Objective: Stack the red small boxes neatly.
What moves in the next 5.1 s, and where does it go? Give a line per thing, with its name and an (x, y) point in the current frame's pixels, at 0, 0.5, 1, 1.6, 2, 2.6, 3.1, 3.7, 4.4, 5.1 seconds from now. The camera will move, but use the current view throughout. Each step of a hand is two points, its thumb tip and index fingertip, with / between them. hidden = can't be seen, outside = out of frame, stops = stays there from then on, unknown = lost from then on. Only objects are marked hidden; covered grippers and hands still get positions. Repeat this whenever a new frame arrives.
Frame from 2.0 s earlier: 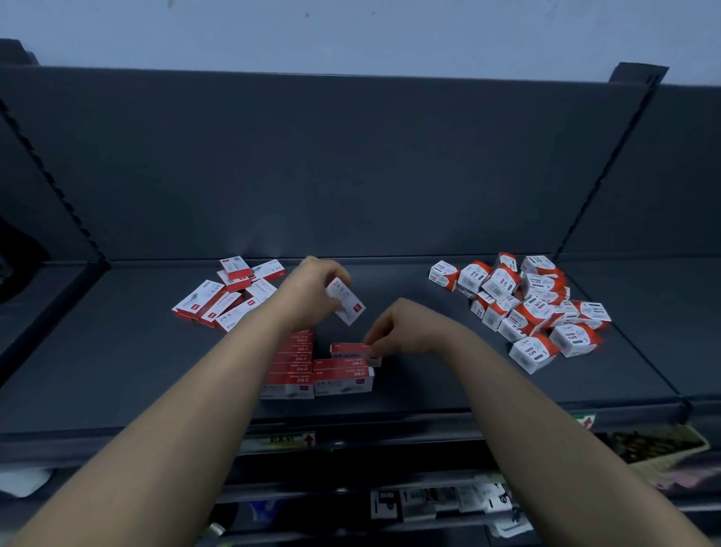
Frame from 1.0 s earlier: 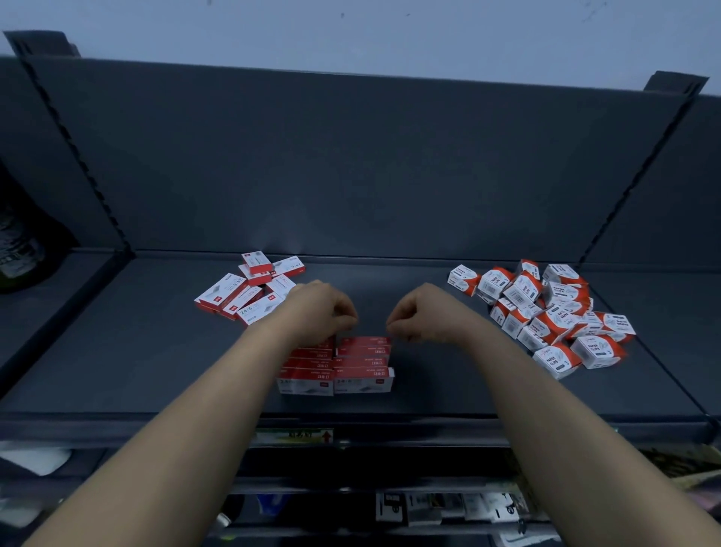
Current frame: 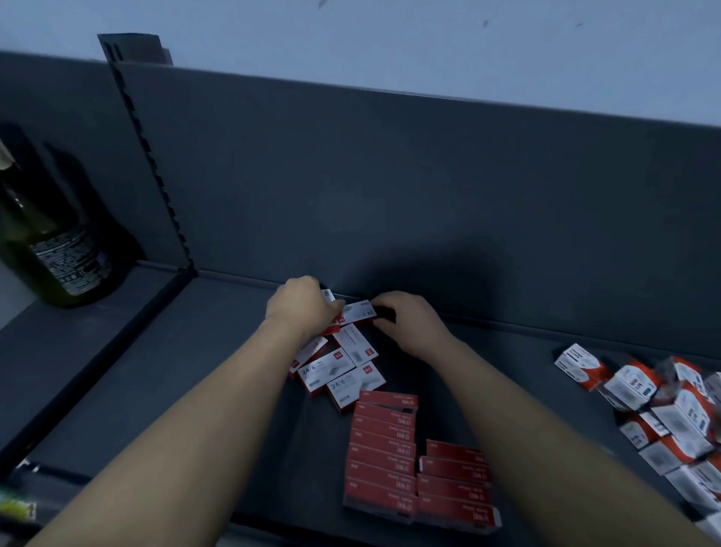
small red and white staple box: (328, 297) (326, 295) (367, 315) (432, 333) (451, 364) (449, 412) (445, 371) (455, 411) (450, 425) (450, 425)
small red and white staple box: (358, 311) (357, 316) (434, 341) (498, 399) (500, 404) (507, 432) (482, 437) (452, 432) stops
left hand: (340, 298)/(317, 306) (329, 308)/(318, 296) (362, 316)/(366, 307) (446, 336)/(430, 344) (438, 358)/(434, 353) (447, 399)/(450, 387) (437, 362)/(459, 341) (443, 393)/(448, 372) (371, 405)/(373, 379) (399, 471)/(375, 414)
right hand: (375, 319)/(369, 303) (363, 324)/(367, 312) (438, 335)/(438, 306) (498, 383)/(486, 367) (518, 416)/(507, 372) (518, 434)/(507, 415) (500, 441)/(482, 416) (476, 410)/(467, 397) (505, 437)/(494, 409) (502, 504)/(482, 451)

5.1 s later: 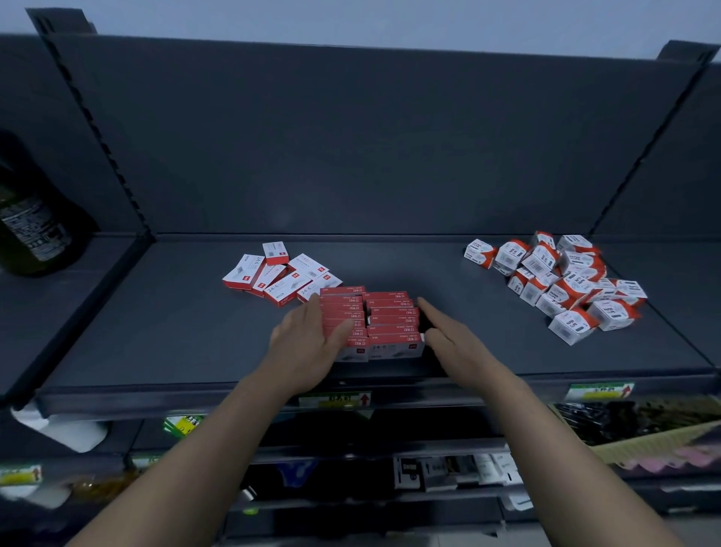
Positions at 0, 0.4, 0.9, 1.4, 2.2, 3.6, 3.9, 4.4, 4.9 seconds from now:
small red and white staple box: (393, 316) (390, 315) (390, 317) hidden hidden (383, 327) stops
small red and white staple box: (388, 295) (386, 295) (387, 295) (378, 304) stops
small red and white staple box: (390, 302) (388, 302) (388, 302) (382, 311) stops
small red and white staple box: (320, 286) (320, 286) (320, 286) (320, 286) (320, 286) (378, 291) (378, 302) stops
small red and white staple box: (287, 286) (287, 286) (287, 286) (287, 286) (287, 286) (308, 273) (349, 267) (377, 293) (378, 296)
block of red staple boxes: (367, 325) (366, 324) (366, 322) (362, 332) (359, 337) stops
left hand: (352, 319)/(332, 300) (360, 357)/(321, 283) (360, 356)/(321, 273) (359, 373)/(350, 288) (358, 370)/(351, 290) (294, 276)/(292, 283) (337, 262)/(344, 259) (363, 282)/(364, 286) (288, 265)/(282, 275)
right hand: (425, 327)/(411, 304) (395, 359)/(409, 302) (387, 353)/(416, 278) (375, 362)/(376, 296) (368, 365)/(373, 300) (387, 290)/(380, 282) (395, 297)/(382, 301) (388, 292)/(384, 289) (367, 264)/(362, 273)

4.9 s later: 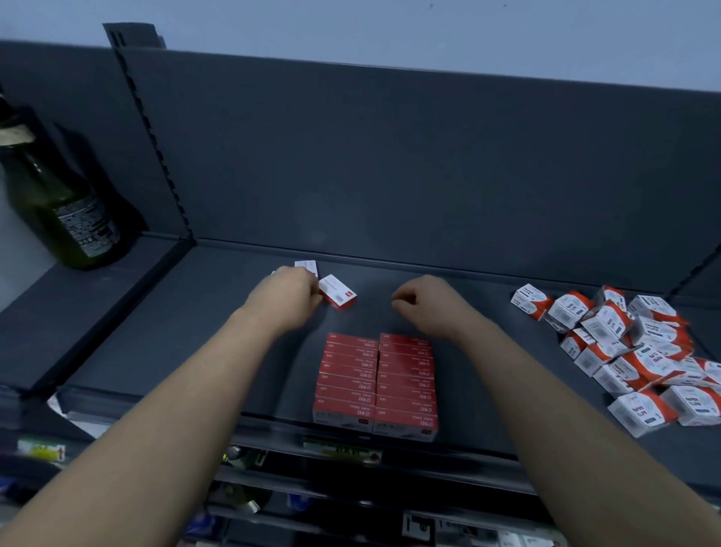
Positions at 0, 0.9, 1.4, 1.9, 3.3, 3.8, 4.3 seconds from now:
small red and white staple box: (306, 268) (327, 267) (354, 278) (358, 305) (354, 334) stops
small red and white staple box: (337, 291) (356, 293) (415, 297) (428, 301) (430, 318) (433, 307) (397, 322)
left hand: (314, 291)/(308, 300) (316, 265)/(312, 263) (356, 283)/(337, 279) (353, 301)/(358, 280) (371, 328)/(371, 333) (361, 326)/(360, 331) (357, 325)/(355, 334)
right hand: (399, 302)/(391, 309) (352, 304)/(360, 290) (418, 314)/(421, 295) (429, 316)/(431, 305) (435, 309)/(435, 311) (438, 306)/(437, 285) (411, 319)/(401, 308)

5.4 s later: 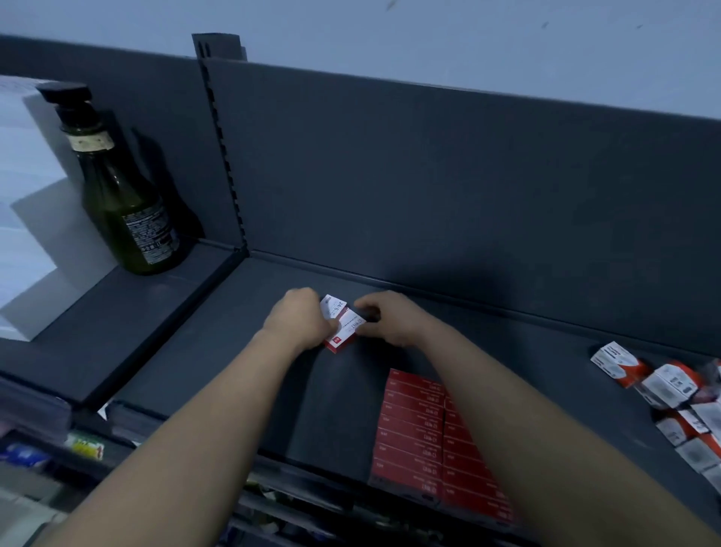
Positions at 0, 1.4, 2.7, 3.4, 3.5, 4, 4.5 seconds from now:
small red and white staple box: (331, 307) (429, 367) (414, 334) (418, 370) stops
small red and white staple box: (345, 328) (506, 362) (478, 360) (463, 357) (461, 352) (446, 341) (413, 352)
left hand: (335, 322)/(317, 323) (420, 366)/(421, 363) (407, 334)/(429, 315) (412, 366)/(415, 367) (413, 366)/(416, 369) (419, 346)/(420, 339) (400, 344)/(400, 342)
right hand: (357, 333)/(358, 322) (503, 351)/(496, 340) (492, 368)/(483, 357) (474, 354)/(467, 353) (471, 353)/(464, 337) (455, 345)/(436, 318) (433, 354)/(433, 353)

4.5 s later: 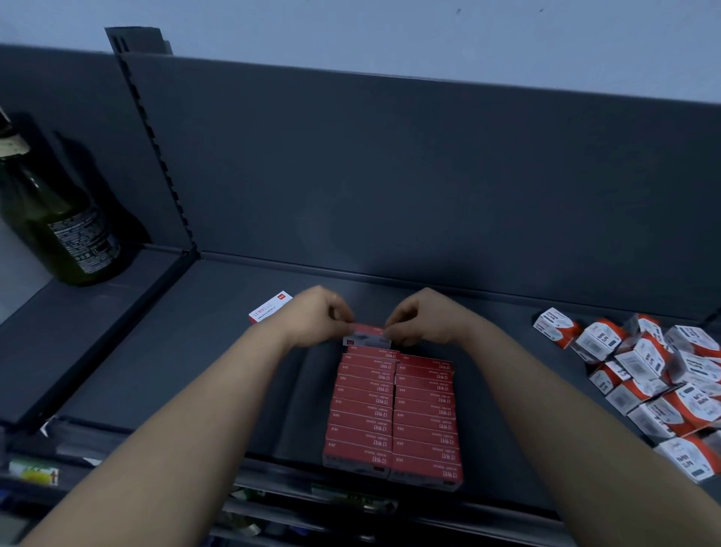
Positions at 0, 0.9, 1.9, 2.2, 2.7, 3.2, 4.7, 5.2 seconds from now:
small red and white staple box: (270, 307) (270, 307) (282, 306) (322, 298) (403, 298) (420, 349) stops
left hand: (353, 329)/(353, 327) (357, 324)/(360, 319) (274, 321)/(265, 317) (315, 307)/(317, 283) (389, 315)/(387, 293) (383, 336)/(365, 351) (378, 337)/(358, 348) (362, 336)/(351, 340)
right hand: (384, 335)/(385, 334) (390, 332)/(382, 319) (345, 304)/(342, 293) (329, 292)/(330, 289) (412, 291)/(406, 285) (412, 348)/(406, 342) (427, 349)/(419, 339) (442, 338)/(438, 332)

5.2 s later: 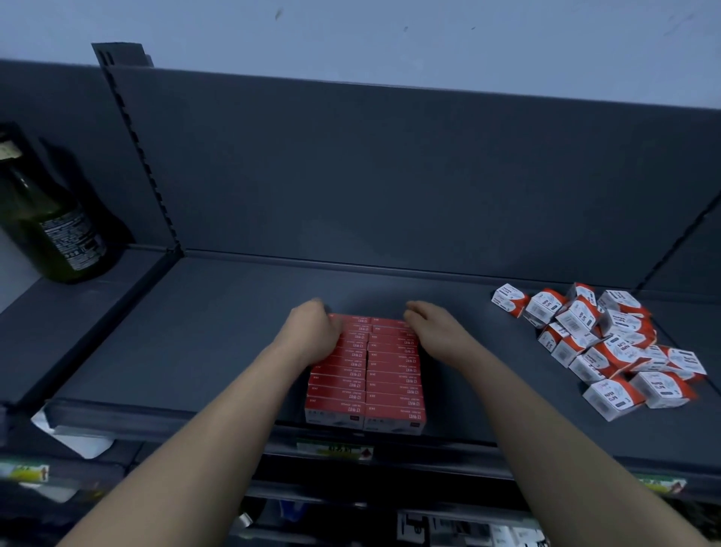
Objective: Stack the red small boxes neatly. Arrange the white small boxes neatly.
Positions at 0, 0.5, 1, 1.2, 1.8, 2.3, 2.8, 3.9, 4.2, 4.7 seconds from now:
block of red staple boxes: (366, 373) (367, 373) (365, 375) (384, 377) stops
small white and orange box: (613, 397) (613, 397) (613, 397) (613, 397) (610, 395) (590, 367) (589, 377) (597, 397) stops
small white and orange box: (662, 389) (662, 389) (662, 389) (662, 389) (669, 389) (646, 372) (644, 381) (623, 429) stops
left hand: (338, 312)/(328, 318) (334, 334)/(339, 333) (338, 329)/(333, 331) (392, 329)/(380, 327) (630, 393)/(590, 371) (623, 371)/(590, 351) (607, 391)/(604, 374) (616, 401)/(614, 388) (609, 392)/(610, 379) (617, 395)/(618, 400)
right hand: (408, 310)/(406, 307) (407, 331)/(422, 316) (419, 344)/(412, 334) (454, 357)/(458, 339) (665, 396)/(657, 374) (650, 384)/(643, 346) (655, 395)/(643, 359) (645, 445)/(653, 419) (686, 421)/(672, 395) (675, 369)/(690, 367)

